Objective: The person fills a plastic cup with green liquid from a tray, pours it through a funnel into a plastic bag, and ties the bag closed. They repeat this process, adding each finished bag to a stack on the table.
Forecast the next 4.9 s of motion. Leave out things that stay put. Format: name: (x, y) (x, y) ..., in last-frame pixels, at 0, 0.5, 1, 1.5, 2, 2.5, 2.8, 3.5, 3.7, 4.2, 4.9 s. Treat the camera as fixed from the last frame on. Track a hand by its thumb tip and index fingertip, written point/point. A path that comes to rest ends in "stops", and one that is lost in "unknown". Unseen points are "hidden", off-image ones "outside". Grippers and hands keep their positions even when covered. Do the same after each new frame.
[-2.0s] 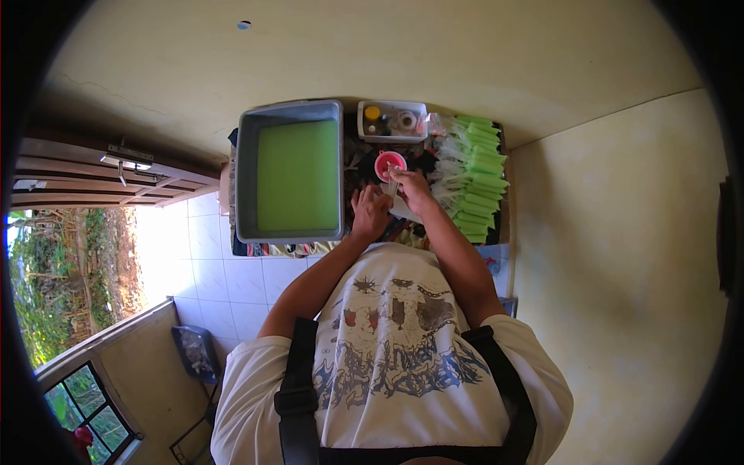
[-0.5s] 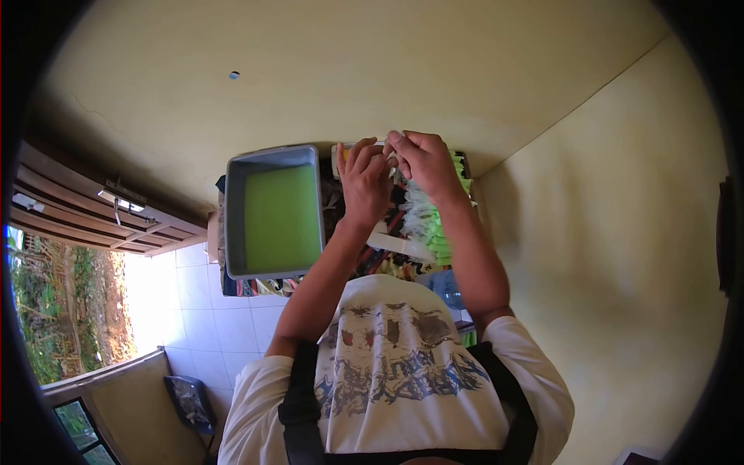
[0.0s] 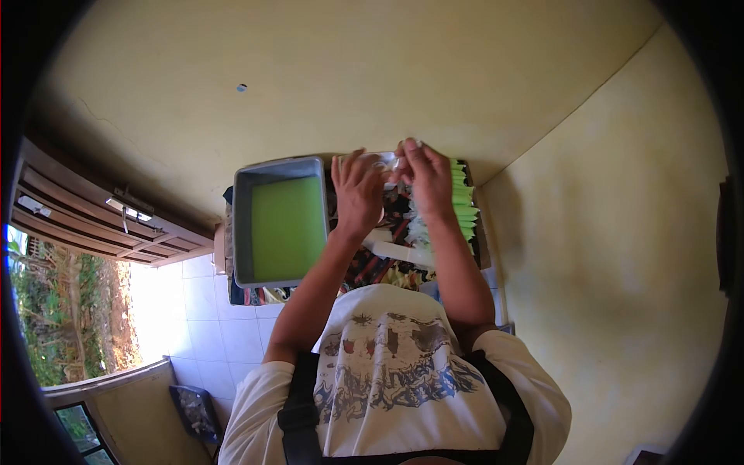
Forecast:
narrow clear plastic bag: (387, 166) (394, 224) (422, 194) (417, 207) (424, 201) (416, 186) (420, 207) (420, 217) (424, 217) (404, 222) (383, 210)
left hand: (383, 176)/(381, 170) (378, 203)/(387, 205) (402, 221)/(398, 228) (412, 200)/(409, 198) (407, 188)/(403, 200) (411, 187)/(405, 197) (424, 187)/(420, 183) (417, 187)/(415, 175) (405, 186)/(403, 167) (401, 195)/(404, 187) (372, 201)/(381, 204)
right hand: (407, 142)/(392, 160) (403, 231)/(397, 228) (436, 203)/(427, 202) (407, 189)/(400, 184) (414, 198)/(418, 190) (419, 195)/(422, 184) (426, 178)/(421, 178) (420, 188)/(414, 181) (411, 194)/(407, 186) (410, 198)/(407, 199) (383, 210)/(385, 201)

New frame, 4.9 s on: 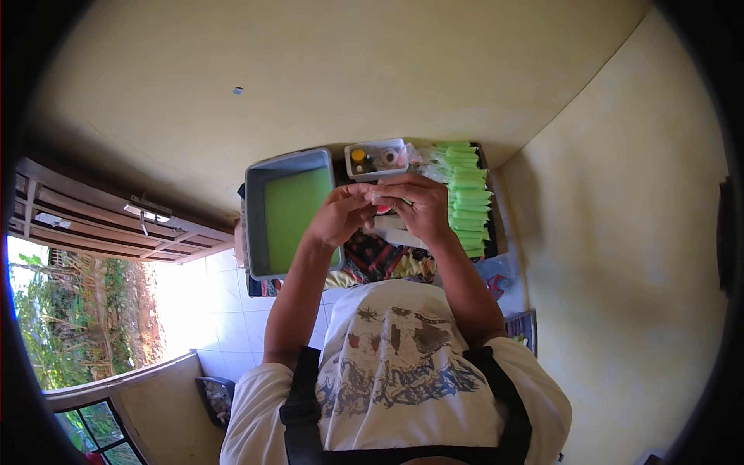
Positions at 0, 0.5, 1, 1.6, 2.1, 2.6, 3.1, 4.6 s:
narrow clear plastic bag: (377, 200) (366, 208) (363, 215) (376, 229) (382, 203) (459, 204) (461, 210) hidden
left hand: (366, 191)/(376, 193) (367, 201)/(371, 205) (361, 210)/(365, 215) (370, 212)/(369, 208) (380, 211)/(377, 210) (429, 196)/(427, 192) (389, 215)/(390, 207) (363, 214)/(365, 206)
right hand: (376, 200)/(376, 191) (382, 178)/(378, 170) (368, 214)/(363, 205) (374, 202)/(369, 194) (390, 181)/(387, 174) (465, 212)/(465, 200) (464, 212)/(466, 200) (416, 210)/(418, 207)

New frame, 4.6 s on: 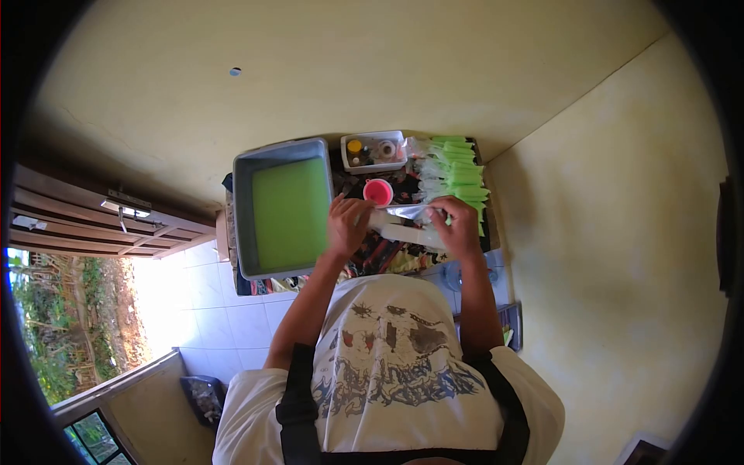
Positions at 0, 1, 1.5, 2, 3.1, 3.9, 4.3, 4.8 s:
pink plastic funnel: (378, 193) (378, 193) (378, 193) (378, 192) (404, 177) (380, 191) (362, 197) (347, 196)
narrow clear plastic bag: (403, 212) (381, 232) (398, 227) (378, 219) (376, 213) (375, 223) (356, 224) (345, 224)
left hand: (369, 212)/(372, 203) (388, 229)/(382, 223) (392, 227)/(390, 220) (371, 214)/(366, 213) (373, 204)/(365, 196) (369, 213)/(363, 206) (363, 216)/(337, 196) (353, 211)/(335, 193)
right hand: (429, 210)/(431, 207) (462, 238)/(468, 232) (401, 224)/(402, 214) (384, 209)/(384, 201) (414, 195)/(419, 188) (386, 212)/(388, 203) (367, 216)/(366, 209) (383, 209)/(393, 175)

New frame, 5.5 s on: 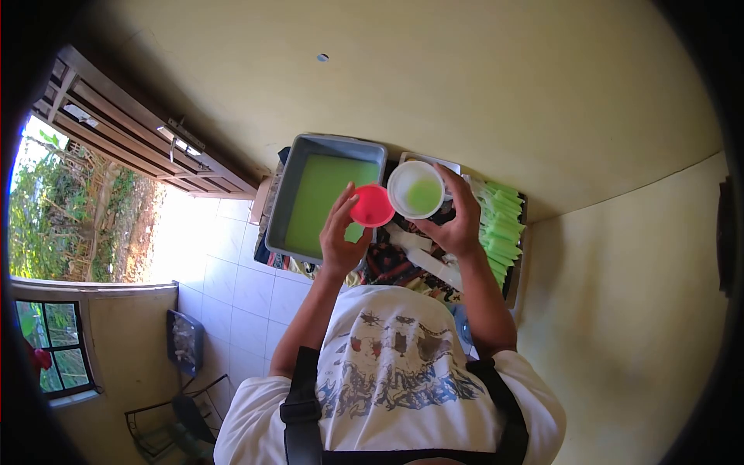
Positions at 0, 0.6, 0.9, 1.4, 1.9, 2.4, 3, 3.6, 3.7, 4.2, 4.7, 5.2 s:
pink plastic funnel: (372, 206) (360, 202) (335, 196) (273, 185) (245, 194) (278, 184) (380, 162) (403, 148) (405, 147) (403, 142) (400, 168) (423, 185)
translucent plastic cup: (416, 191) (371, 177) (332, 162) (332, 162) (319, 220) (332, 172) (405, 144) (444, 124) (444, 124) (459, 122) (418, 215) (419, 224)
narrow clear plastic bag: (356, 232) (340, 226) (319, 222) (289, 213) hidden hidden (376, 206) (400, 193) (400, 193) (397, 187) (395, 203) (414, 212)
left hand: (368, 224)/(356, 194) (358, 217)/(343, 182) (339, 212)/(316, 178) (286, 204)/(256, 177) (260, 210)/(229, 188) (290, 203)/(258, 172) (382, 184)/(364, 140) (401, 171)/(383, 124) (402, 171)/(385, 125) (399, 167)/(376, 122) (395, 190)/(374, 148) (415, 205)/(400, 164)
right hand: (414, 215)/(436, 167) (398, 195)/(362, 164) (357, 187)/(315, 173) (340, 178)/(344, 145) (327, 225)/(316, 208) (343, 194)/(355, 144) (428, 164)/(413, 113) (453, 151)/(453, 94) (454, 149)/(451, 95) (451, 154)/(481, 102) (413, 230)/(431, 200) (416, 206)/(442, 154)

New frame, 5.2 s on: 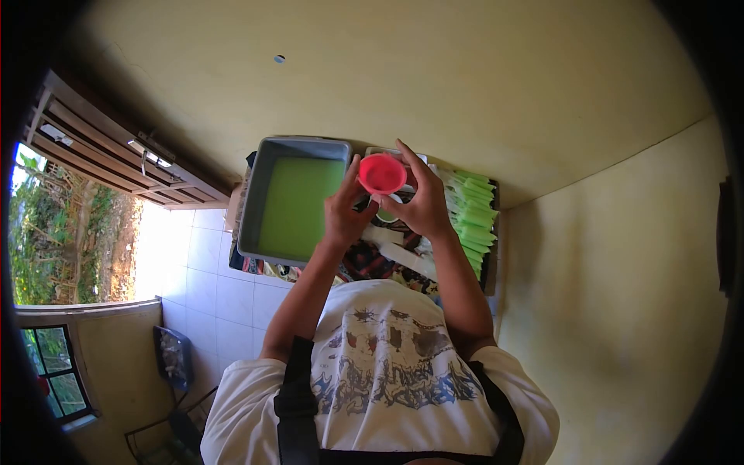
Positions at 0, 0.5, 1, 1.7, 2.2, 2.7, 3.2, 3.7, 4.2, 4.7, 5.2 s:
pink plastic funnel: (381, 174) (390, 204) stops
narrow clear plastic bag: (375, 203) (365, 212) (371, 211) (398, 183) (427, 189) (403, 232) (410, 220) (433, 217) (420, 234) (412, 240) (409, 224)
left hand: (377, 196)/(358, 156) (368, 197)/(363, 178) (373, 188)/(369, 175) (394, 202)/(397, 189) (402, 208)/(408, 201) (398, 224)/(409, 229) (401, 224)/(409, 225) (414, 229)/(412, 228) (419, 227)/(414, 223) (403, 225)/(395, 217) (393, 222)/(392, 214)
right hand: (376, 197)/(398, 142) (384, 217)/(398, 184) (367, 206)/(370, 194) (391, 189)/(392, 189) (422, 202)/(416, 199) (407, 234)/(403, 228) (421, 267)/(415, 264) (440, 211)/(439, 206) (418, 209)/(414, 208) (404, 223)/(402, 213) (400, 221)/(404, 212)

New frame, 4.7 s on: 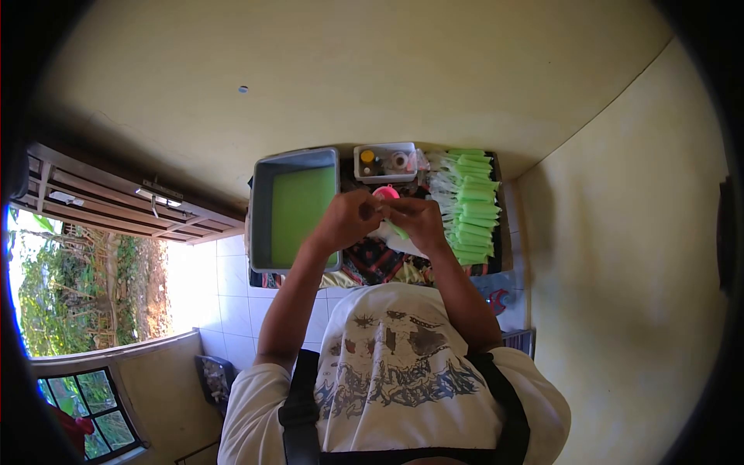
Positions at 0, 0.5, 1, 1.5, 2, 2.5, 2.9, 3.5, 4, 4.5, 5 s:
narrow clear plastic bag: (396, 227) (390, 212) (370, 229) (357, 229) (361, 208) (369, 224) (373, 232) (444, 222) (465, 224) (458, 226) hidden
left hand: (382, 214)/(375, 208) (374, 213)/(370, 206) (355, 213)/(356, 204) (346, 207)/(352, 210) (349, 210)/(349, 208) (362, 212)/(361, 204) (375, 216)/(372, 212) (424, 216)/(425, 215) (436, 226)/(435, 219) (412, 227)/(415, 218) (345, 225)/(349, 216)
right hand: (385, 212)/(383, 203) (382, 210)/(384, 202) (368, 217)/(369, 212) (356, 210)/(354, 203) (362, 206)/(359, 207) (366, 198)/(364, 200) (381, 196)/(376, 196) (456, 230)/(455, 218) (475, 230)/(475, 220) (462, 232)/(460, 223) (377, 235)/(379, 227)

